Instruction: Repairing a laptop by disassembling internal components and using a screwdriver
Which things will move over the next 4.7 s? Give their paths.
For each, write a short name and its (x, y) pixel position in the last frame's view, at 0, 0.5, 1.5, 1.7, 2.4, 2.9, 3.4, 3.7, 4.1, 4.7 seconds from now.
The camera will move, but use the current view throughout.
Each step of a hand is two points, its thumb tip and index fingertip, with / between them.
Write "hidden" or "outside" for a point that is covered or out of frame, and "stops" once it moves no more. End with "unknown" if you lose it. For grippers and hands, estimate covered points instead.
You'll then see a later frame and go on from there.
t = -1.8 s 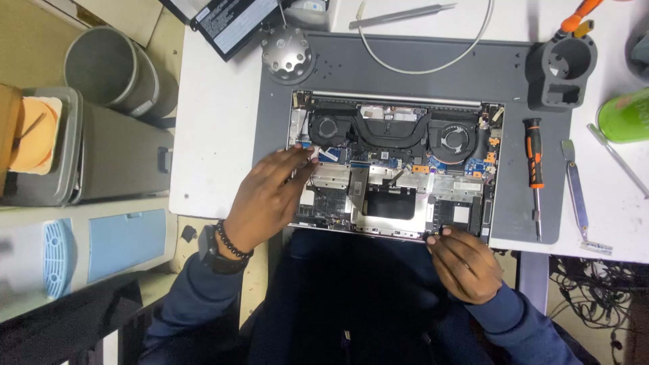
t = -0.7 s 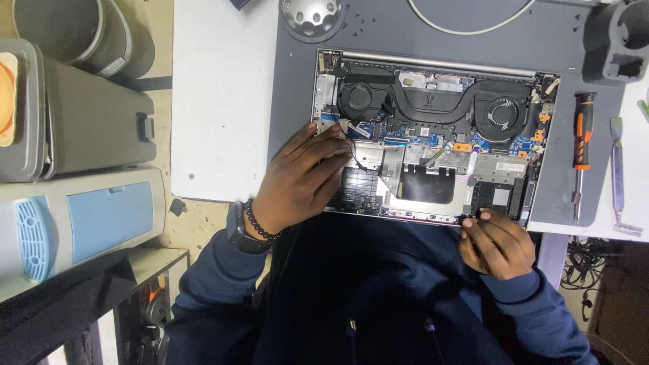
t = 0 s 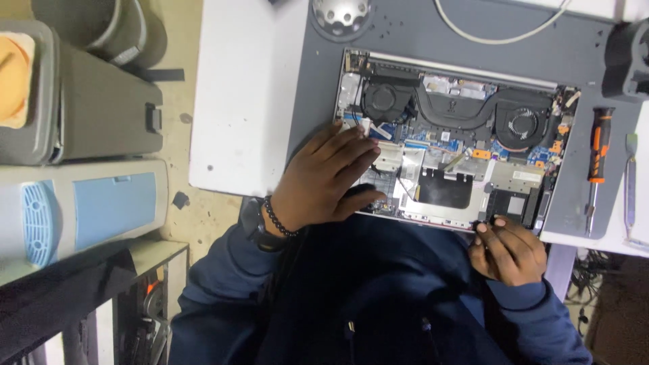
left hand: (386, 198)/(379, 152) (379, 117)/(382, 106) (389, 121)/(386, 111) (403, 144)/(407, 122) (428, 156)/(446, 154) (511, 159)/(510, 155) (519, 158)/(506, 155) (535, 147)/(534, 145) (577, 142)/(585, 137) (582, 126)/(574, 129)
right hand: (478, 239)/(482, 226) (473, 238)/(477, 228) (477, 235)/(475, 229) (483, 246)/(479, 237) (561, 219)/(588, 210) (584, 162)/(579, 147) (577, 168)/(573, 171) (579, 165)/(566, 161) (576, 160)/(574, 156) (560, 160)/(569, 162)

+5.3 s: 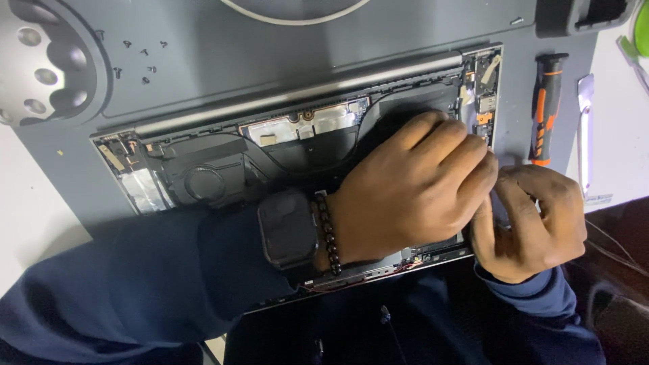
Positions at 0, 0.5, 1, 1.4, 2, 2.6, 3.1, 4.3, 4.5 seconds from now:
left hand: (497, 165)/(479, 159) (488, 160)/(476, 160) (481, 166)/(471, 175) (481, 166)/(465, 179) (481, 168)/(464, 180) (487, 167)/(472, 171) (479, 163)/(459, 181) (485, 164)/(468, 171) (489, 167)/(470, 174)
right hand: (488, 181)/(493, 179) (496, 181)/(494, 179) (499, 176)/(494, 186) (497, 186)/(499, 183) (497, 191)/(502, 177) (497, 175)/(504, 176) (497, 182)/(499, 178) (494, 182)/(497, 180) (494, 188)/(497, 182)

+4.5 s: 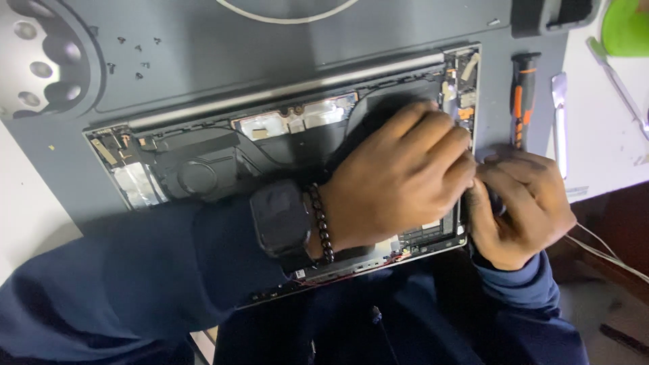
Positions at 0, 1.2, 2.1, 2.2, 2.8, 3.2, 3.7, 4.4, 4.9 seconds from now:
left hand: (469, 155)/(452, 163) (471, 160)/(451, 182) (451, 148)/(438, 183) (461, 153)/(442, 172) (466, 155)/(451, 169) (459, 161)/(443, 173) (457, 159)/(456, 152) (464, 153)/(457, 149) (459, 157)/(454, 156)
right hand: (475, 177)/(478, 172) (485, 175)/(475, 165) (481, 175)/(476, 167) (478, 170)/(478, 167) (474, 169)/(476, 159) (484, 164)/(478, 162) (469, 175)/(476, 151) (472, 165)/(485, 162) (489, 167)/(477, 149)

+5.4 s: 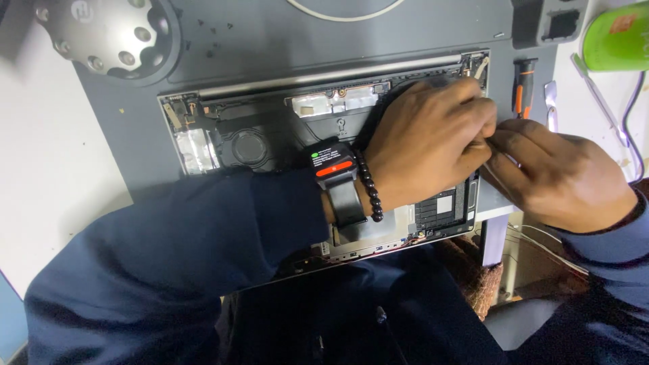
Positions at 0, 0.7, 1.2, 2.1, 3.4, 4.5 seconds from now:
left hand: (479, 140)/(476, 140) (481, 141)/(470, 143) outside (307, 237)/(295, 211) (295, 241)/(288, 214) (224, 234)/(234, 225)
right hand: (497, 157)/(488, 147) (477, 161)/(494, 155) (532, 185)/(535, 177) (449, 212)/(452, 191) (455, 205)/(449, 186) (462, 212)/(456, 189)

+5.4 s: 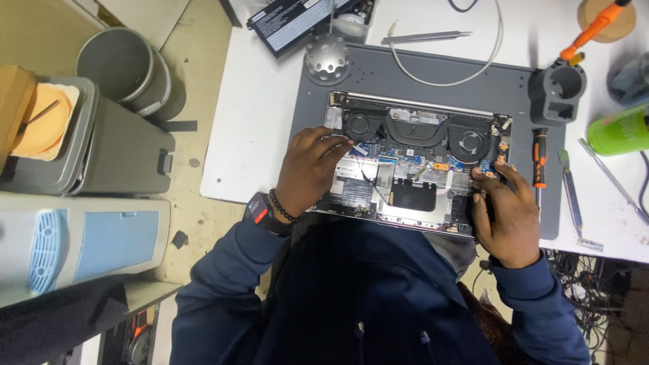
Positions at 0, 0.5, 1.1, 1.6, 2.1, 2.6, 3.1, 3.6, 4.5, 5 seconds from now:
left hand: (327, 152)/(351, 143) (349, 155)/(346, 139) (352, 159)/(356, 152) (344, 174)/(372, 169) (373, 177)/(359, 168) (368, 172)/(366, 158) (375, 175)/(374, 155) (372, 177)/(352, 146) (359, 177)/(352, 146) (359, 192)/(353, 159)
right hand: (480, 194)/(477, 181) (482, 195)/(477, 182) (495, 210)/(507, 199) (463, 204)/(465, 197) (463, 186)/(462, 184) (466, 190)/(463, 183) (461, 194)/(464, 193) (465, 201)/(466, 197) (473, 197)/(477, 199) (496, 197)/(499, 201)

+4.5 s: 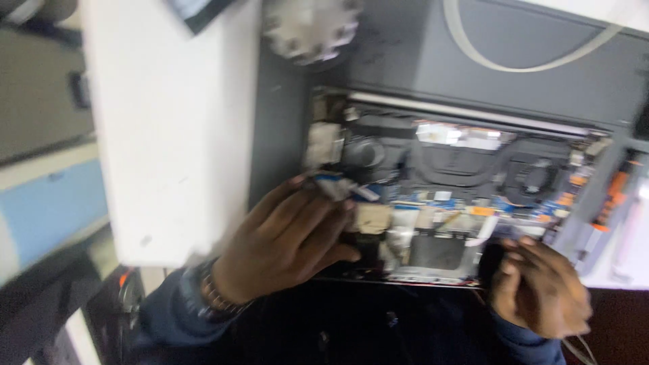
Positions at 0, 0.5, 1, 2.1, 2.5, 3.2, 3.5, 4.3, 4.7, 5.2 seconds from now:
left hand: (361, 259)/(350, 205) (358, 257)/(350, 208) (355, 235)/(360, 213) (403, 299)/(414, 275) (427, 296)/(457, 299) (446, 196)/(479, 161) (457, 184)/(471, 167) (423, 152)/(409, 126) (415, 159)/(414, 132) (432, 196)/(455, 151)
right hand: (513, 264)/(514, 259) (545, 266)/(544, 264) (541, 260)/(543, 261) (513, 289)/(513, 286) (520, 292)/(515, 284) (522, 290)/(516, 283) (607, 260)/(596, 251) (552, 222)/(565, 216) (558, 222)/(565, 223) (568, 219)/(568, 217)

